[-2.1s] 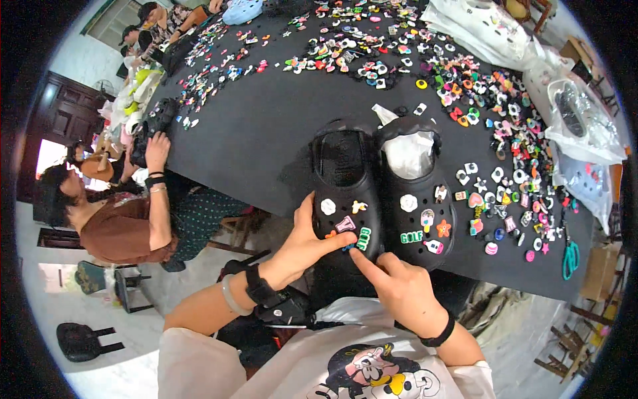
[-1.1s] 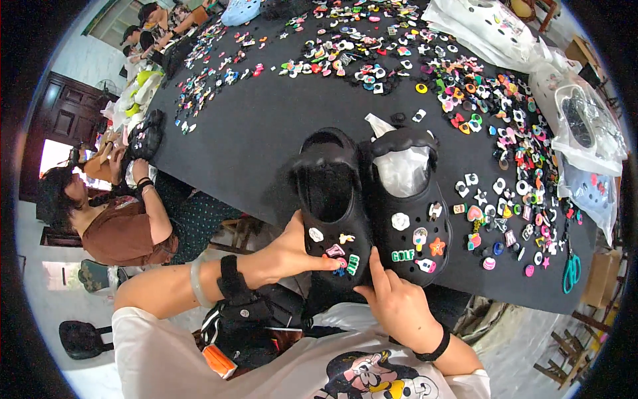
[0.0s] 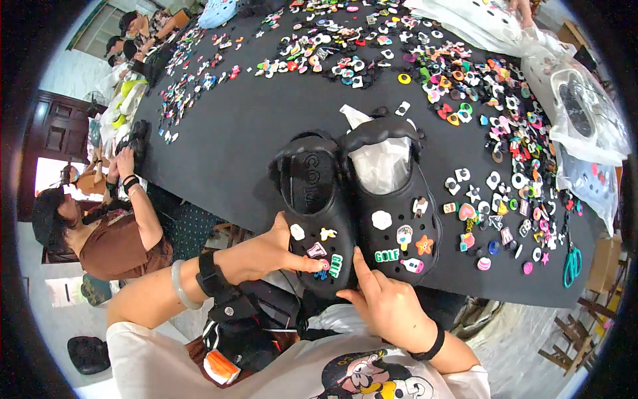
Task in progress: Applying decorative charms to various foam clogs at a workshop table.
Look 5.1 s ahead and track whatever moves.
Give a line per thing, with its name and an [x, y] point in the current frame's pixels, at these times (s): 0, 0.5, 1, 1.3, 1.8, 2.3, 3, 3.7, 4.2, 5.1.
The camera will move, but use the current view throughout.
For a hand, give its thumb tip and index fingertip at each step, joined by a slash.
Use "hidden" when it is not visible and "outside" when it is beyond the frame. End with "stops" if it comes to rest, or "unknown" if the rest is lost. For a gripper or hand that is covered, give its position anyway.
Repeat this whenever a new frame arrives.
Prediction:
black clog with charms: [317, 214] [313, 221] [309, 221] [306, 223] [299, 219] [309, 219] [312, 218] [316, 220] [310, 195] [313, 200]
black clog with plastic stuffing: [393, 201] [393, 201] [393, 201] [393, 201] [393, 201] [393, 201] [393, 201] [393, 201] [380, 202] [386, 205]
left hand: [324, 266]/[310, 217] [306, 275]/[297, 213] [307, 277]/[297, 218] [308, 274]/[282, 218] [304, 274]/[282, 218] [303, 279]/[298, 216] [316, 269]/[285, 208] [310, 308]/[265, 228] [336, 256]/[278, 205] [367, 194]/[366, 176]
right hand: [342, 295]/[358, 250] [326, 297]/[342, 261] [320, 294]/[340, 267] [319, 293]/[338, 268] [314, 293]/[333, 270] [322, 290]/[340, 262] [326, 290]/[345, 267] [401, 302]/[426, 253] [384, 275]/[429, 203] [413, 251]/[439, 204]

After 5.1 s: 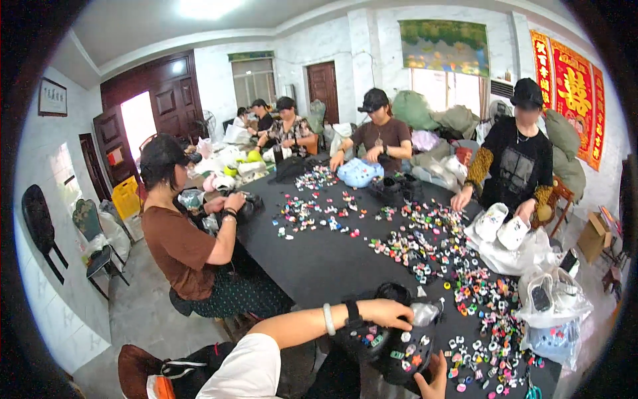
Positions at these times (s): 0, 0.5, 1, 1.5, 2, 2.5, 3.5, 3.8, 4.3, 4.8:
black clog with charms: [379, 324] [295, 261] [304, 237] [293, 243] stops
black clog with plastic stuffing: [414, 341] [325, 271] [312, 251] [317, 255] stops
white clog with drink charm: hidden hidden hidden hidden hidden hidden [414, 327] [402, 333] [413, 327] [415, 319]
clear plastic shoe bag: [550, 297] [550, 297] [550, 297] [550, 297] [550, 297] [563, 285] [387, 345] [379, 345] [388, 344] [395, 341]
left hand: [409, 330]/[408, 325] [328, 250]/[323, 253] [305, 237]/[299, 229] [358, 339]/[372, 313] [385, 349]/[385, 332] [391, 353]/[392, 336] [340, 340]/[351, 338] [332, 342]/[340, 334] [343, 375]/[343, 362] [347, 395]/[344, 398]
right hand: [415, 376]/[440, 352] outside/[471, 384] outside unknown

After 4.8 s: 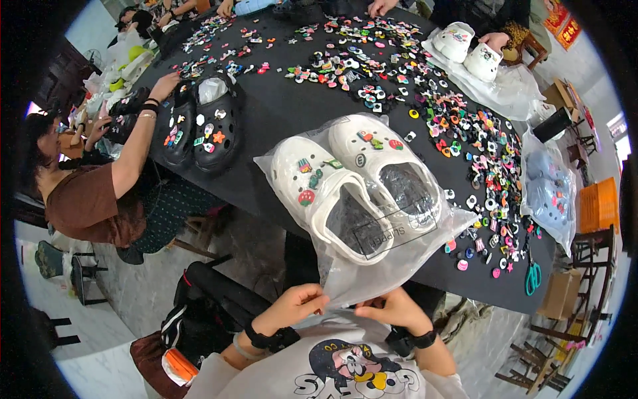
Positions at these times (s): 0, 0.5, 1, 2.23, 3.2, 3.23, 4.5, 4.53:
white clog with cupcake charm: [324, 199] [322, 202] [315, 204] [319, 217] [334, 320] [333, 321] [349, 190] [349, 190]
white clog with drink charm: [384, 172] [383, 176] [382, 181] [385, 184] [376, 258] [376, 260] [388, 151] [388, 151]
clear plastic shoe bag: [364, 209] [362, 219] [361, 216] [356, 231] [319, 248] [316, 248] [229, 280] [230, 280]
left hand: [327, 301]/[326, 304] [296, 314]/[290, 314] [294, 306]/[286, 292] [351, 296]/[345, 268] [234, 232]/[242, 243] [228, 232]/[237, 242] [223, 270]/[233, 250] [227, 270]/[237, 250]
right hand: [355, 311]/[357, 300] [394, 289]/[395, 293] [465, 269]/[459, 289] [367, 229]/[374, 204] [400, 310]/[395, 293] [404, 313]/[400, 296] [325, 315]/[305, 238] [317, 326]/[288, 253]

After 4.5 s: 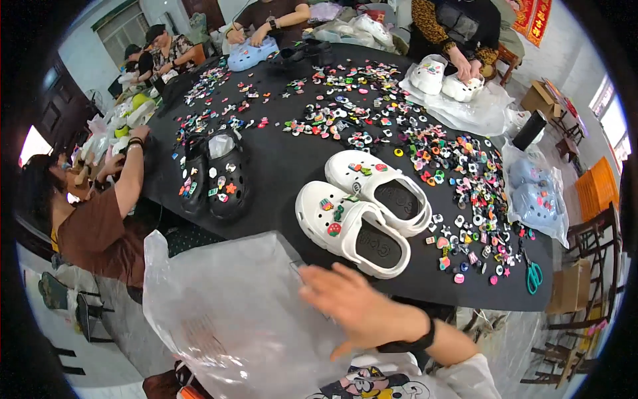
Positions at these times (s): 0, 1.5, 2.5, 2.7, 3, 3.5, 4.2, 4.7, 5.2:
clear plastic shoe bag: [247, 315] [353, 296] [434, 333] [432, 309] [411, 249] [399, 250] [382, 250] stops
left hand: [244, 306]/[252, 288] [327, 313]/[348, 295] [409, 334]/[426, 323] [404, 314]/[420, 297] [360, 260]/[357, 258] [347, 263]/[354, 254] [354, 194]/[345, 191] [353, 179]/[350, 178] [369, 165]/[369, 165]
right hand: [332, 345]/[303, 281] [394, 339]/[390, 327] [429, 340]/[418, 315] [452, 316]/[442, 297] [442, 279]/[432, 259] [364, 243]/[354, 234] [526, 269]/[533, 254] [525, 282]/[534, 267] [523, 280]/[534, 268]

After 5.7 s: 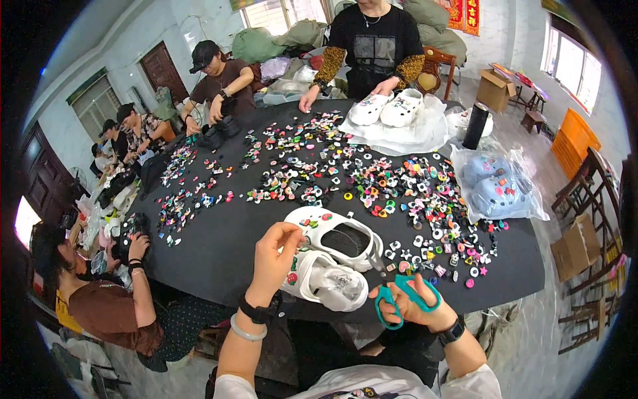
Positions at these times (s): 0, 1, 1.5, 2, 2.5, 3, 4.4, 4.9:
white clog with cupcake charm: [319, 278] [319, 278] [319, 278] [319, 278] [319, 278] [318, 282] [337, 261] [337, 261]
white clog with drink charm: [335, 234] [335, 234] [335, 234] [335, 234] [335, 234] [333, 234] [295, 289] [295, 289]
clear plastic shoe bag: [342, 287] [342, 287] [342, 287] [342, 287] [342, 287] [341, 283] [316, 217] [316, 217]
teal-handled scissors: [395, 286] [482, 269] [493, 264] [501, 259] [508, 254] [508, 258] [509, 263] [509, 263]
left hand: [297, 233]/[299, 232] [210, 376]/[211, 374] outside outside [282, 275]/[303, 257] [306, 254]/[307, 258] [295, 266]/[292, 238] [273, 301]/[252, 275]
right hand: [418, 274]/[374, 294] [486, 252]/[472, 253] [427, 233]/[422, 227] [504, 230]/[507, 214] [512, 261]/[516, 243] [509, 269]/[515, 253] [362, 396]/[342, 391] outside

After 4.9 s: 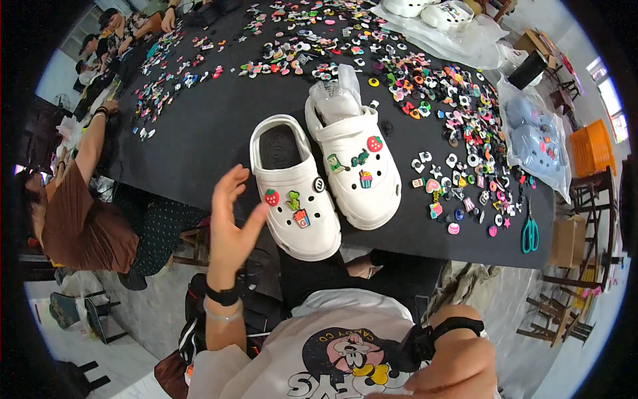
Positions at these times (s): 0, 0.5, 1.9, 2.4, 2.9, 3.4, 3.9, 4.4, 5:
small black-and-white charm: hidden hidden hidden hidden hidden hidden [469, 176] [440, 187] [406, 192]
left hand: [265, 206]/[238, 167] [338, 251]/[273, 194] [316, 242]/[267, 185] unknown
right hand: outside [430, 289]/[411, 280] [462, 208]/[465, 194] [437, 205]/[436, 190] [466, 188]/[467, 176] [476, 173]/[476, 161] [460, 180]/[466, 174] [446, 197]/[442, 170] [422, 197]/[406, 180]

